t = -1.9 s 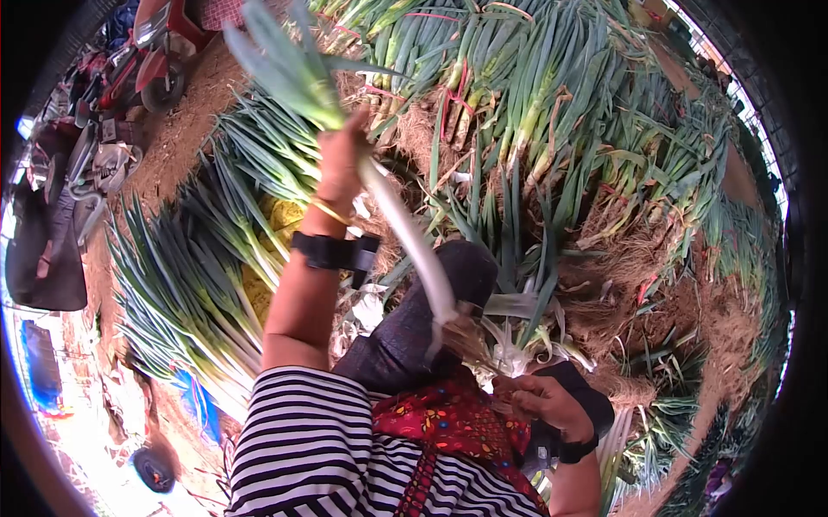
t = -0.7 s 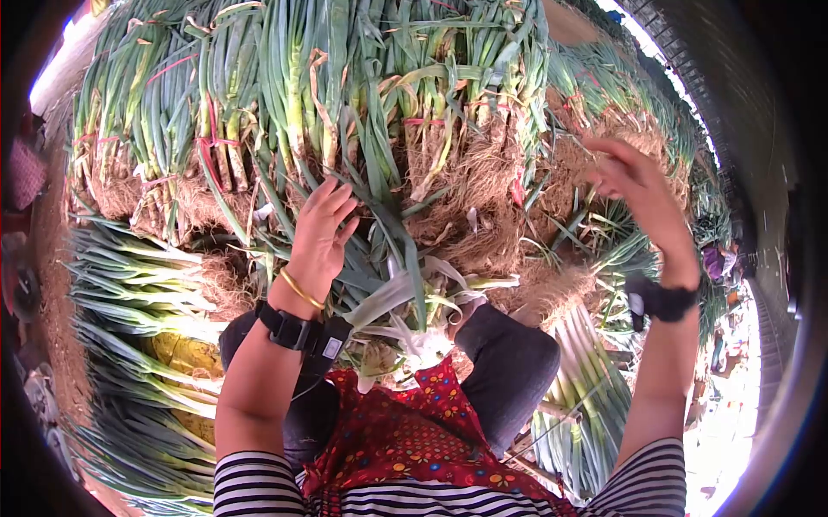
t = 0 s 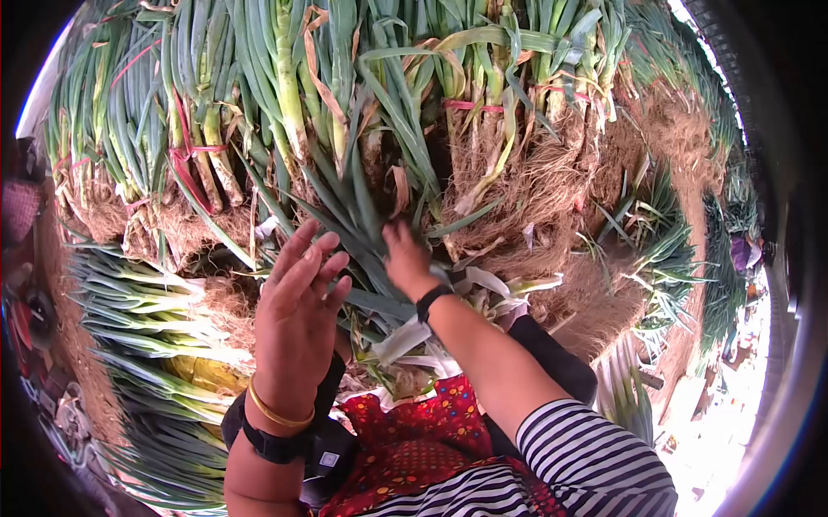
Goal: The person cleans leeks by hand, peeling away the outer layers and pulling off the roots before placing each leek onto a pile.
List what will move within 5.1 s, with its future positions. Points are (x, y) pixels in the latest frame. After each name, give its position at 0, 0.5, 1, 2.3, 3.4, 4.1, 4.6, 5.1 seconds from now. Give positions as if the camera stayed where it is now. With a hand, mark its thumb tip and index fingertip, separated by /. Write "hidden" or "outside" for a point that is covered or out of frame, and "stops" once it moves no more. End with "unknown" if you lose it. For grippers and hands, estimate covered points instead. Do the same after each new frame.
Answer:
slender leek: hidden (412, 126) (303, 201) (330, 515) (378, 508) outside (310, 390) (217, 346)
bunch of loose leek leaves: (362, 252) (365, 331) stops
pale leek peel: hidden hidden hidden hidden hidden (522, 469) outside outside
left hand: (307, 255)/(313, 228) (245, 277)/(259, 249) (287, 284)/(286, 255) (295, 508)/(305, 489) outside/(362, 509) (177, 459)/(235, 454) (188, 337)/(255, 360) (106, 320)/(152, 324)
right hand: (389, 257)/(387, 227) (412, 184)/(432, 165) (389, 229)/(397, 217) (627, 312)/(623, 324) (452, 477)/(463, 452) (530, 478)/(493, 487) outside outside

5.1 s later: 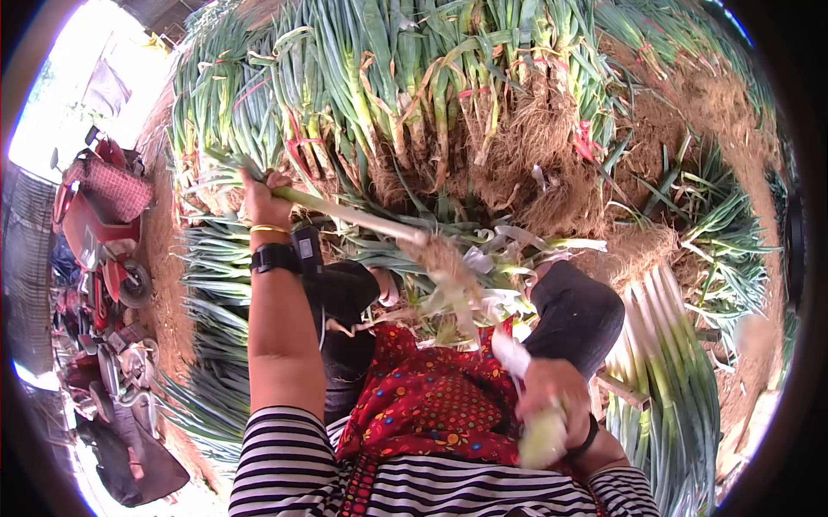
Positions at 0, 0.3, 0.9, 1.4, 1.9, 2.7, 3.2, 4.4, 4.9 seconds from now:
slender leek: (298, 198) (278, 208) (290, 202) (300, 207) (295, 212) (295, 197) (354, 206) (359, 218) (291, 237)
pale leek peel: (533, 401) (555, 291) hidden hidden hidden hidden hidden hidden hidden
thin strip of leek skin: hidden hidden hidden hidden hidden hidden (370, 185) (439, 202) (515, 237)
left hand: (243, 167)/(268, 171) (224, 179)/(241, 175) (234, 191)/(244, 190) (248, 196)/(259, 201) (241, 199)/(255, 201) (252, 185)/(267, 180) (359, 204)/(362, 193) (339, 190)/(342, 192) (234, 204)/(247, 220)
right hand: (521, 415)/(517, 410) (563, 290)/(545, 295) (430, 256)/(444, 222) (453, 217)/(467, 220) (448, 226)/(457, 225) (446, 267)/(446, 233) (393, 211)/(396, 204) (433, 202)/(425, 204) (567, 208)/(561, 210)

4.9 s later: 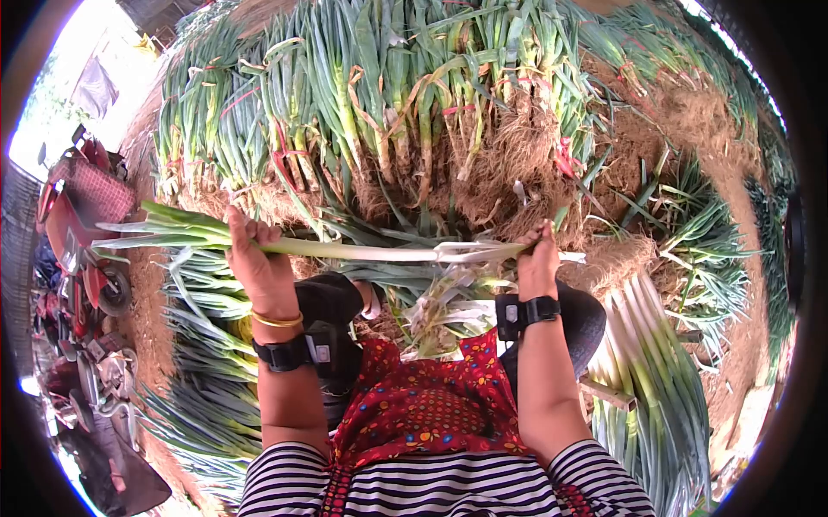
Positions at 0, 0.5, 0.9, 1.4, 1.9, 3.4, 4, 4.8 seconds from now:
slender leek: (282, 246) (232, 263) (186, 256) (197, 250) hidden hidden hidden hidden
thick leek: (345, 114) (345, 114) (345, 114) (345, 114) (345, 114) (313, 81) (287, 175) (314, 180)
thin strip of leek skin: (498, 249) (521, 244) hidden hidden hidden hidden hidden hidden
left hand: (228, 209)/(240, 226) (163, 235)/(181, 252) (133, 234)/(146, 253) (141, 212)/(150, 212) (341, 191)/(335, 197) (279, 156)/(289, 155) (279, 154)/(297, 151) (284, 153)/(304, 148)
right hand: (549, 221)/(543, 222) (579, 227)/(572, 230) (498, 218)/(503, 202) (493, 284)/(496, 275) (767, 160)/(756, 140) (331, 134)/(334, 132) (369, 290)/(380, 256) (350, 232)/(358, 216)

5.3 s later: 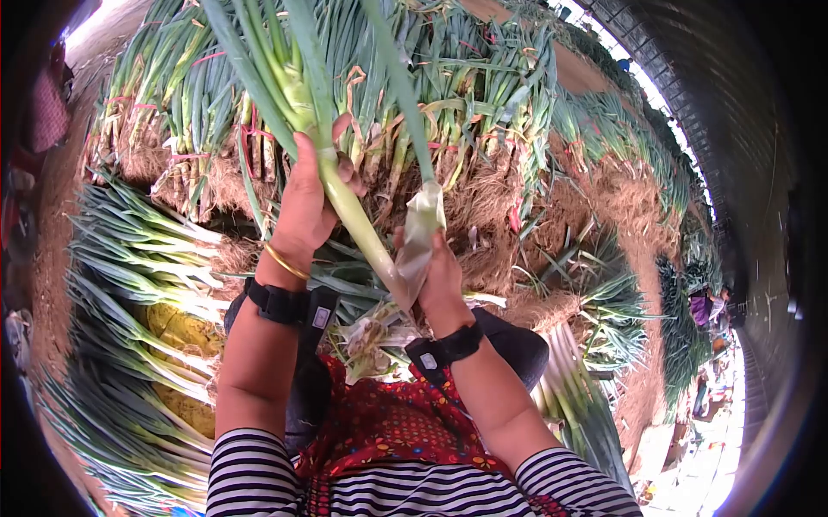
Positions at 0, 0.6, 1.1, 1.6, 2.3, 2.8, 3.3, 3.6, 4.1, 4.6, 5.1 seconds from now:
thick leek: (334, 174) (288, 192) (284, 193) (271, 167) (341, 165) (340, 182) (269, 177) (230, 191) (287, 177) (319, 194) (313, 192)
long outer leek leaf: (420, 155) (414, 284) (442, 294) (384, 268) (338, 265) stops
long outer leek leaf: hidden hidden hidden hidden hidden (386, 133) (496, 154) (467, 240) (342, 294) stops
left hand: (293, 130)/(351, 124) (239, 122)/(292, 120) (232, 120)/(283, 122) (207, 133)/(266, 119) (350, 152)/(356, 146) (329, 151)/(351, 154) (264, 130)/(271, 114) (172, 134)/(209, 123) (237, 124)/(291, 118) (290, 141)/(345, 146) (262, 140)/(338, 144)
right hand: (433, 226)/(413, 221) (440, 338)/(448, 311) (450, 433)/(459, 424) (446, 385)/(457, 372) (347, 188)/(363, 180) (376, 174)/(362, 186) (489, 190)/(464, 197) (485, 264)/(483, 267) (403, 224)/(405, 204) (339, 215)/(321, 222) (353, 232)/(345, 235)

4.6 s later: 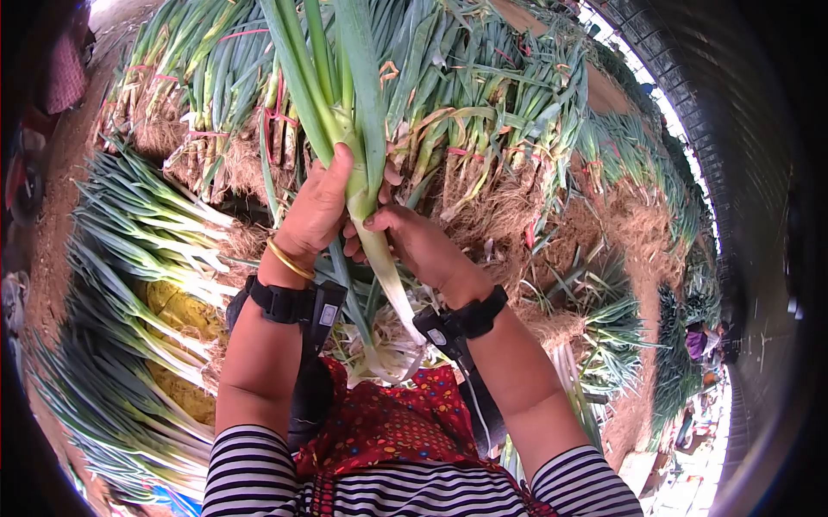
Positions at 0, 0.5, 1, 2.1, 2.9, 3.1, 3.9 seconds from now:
thick leek: (358, 200) (355, 199) (303, 185) (247, 182) (201, 207) (223, 204) (95, 285)
left hand: (333, 138)/(386, 149) (302, 133)/(380, 147) (240, 112)/(307, 103) (160, 152)/(202, 128) (131, 185)/(171, 159) (158, 181)/(194, 163) (71, 256)/(72, 259)
right hand: (372, 222)/(350, 225) (381, 239)/(372, 240) (452, 258)/(434, 262) (459, 353)/(466, 320) (385, 295)/(401, 235) (358, 261)/(372, 208) (388, 303)/(399, 306)

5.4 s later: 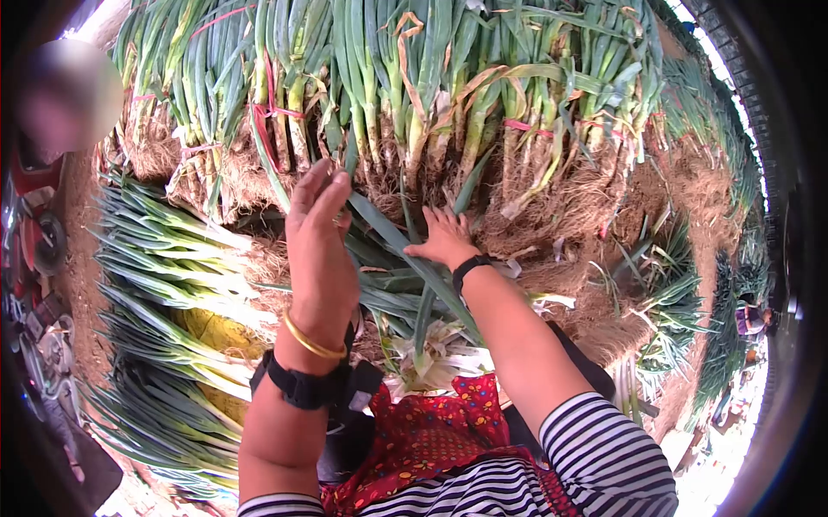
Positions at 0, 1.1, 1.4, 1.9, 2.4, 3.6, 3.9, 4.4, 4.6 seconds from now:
thin unpeeled leek: hidden (384, 123) (369, 102) (356, 234) (437, 204) hidden hidden hidden hidden
thin unpeeled leek: (358, 123) (358, 123) (358, 123) (358, 123) (358, 123) (358, 123) (358, 123) (349, 128) (339, 128)
left hand: (334, 180)/(326, 163) (321, 169)/(325, 158) (305, 167)/(311, 154) (292, 150)/(360, 151) (442, 220)/(441, 195) (369, 168)/(356, 145) (275, 156)/(270, 143) (257, 150)/(260, 141) (256, 152)/(261, 142)
right hand: (408, 253)/(427, 209) (362, 178)/(384, 174) (382, 169)/(380, 162) (423, 403)/(414, 363) (496, 300)/(515, 263) (698, 176)/(682, 154) (390, 157)/(393, 150) (352, 214)/(366, 208) (344, 211)/(352, 216)

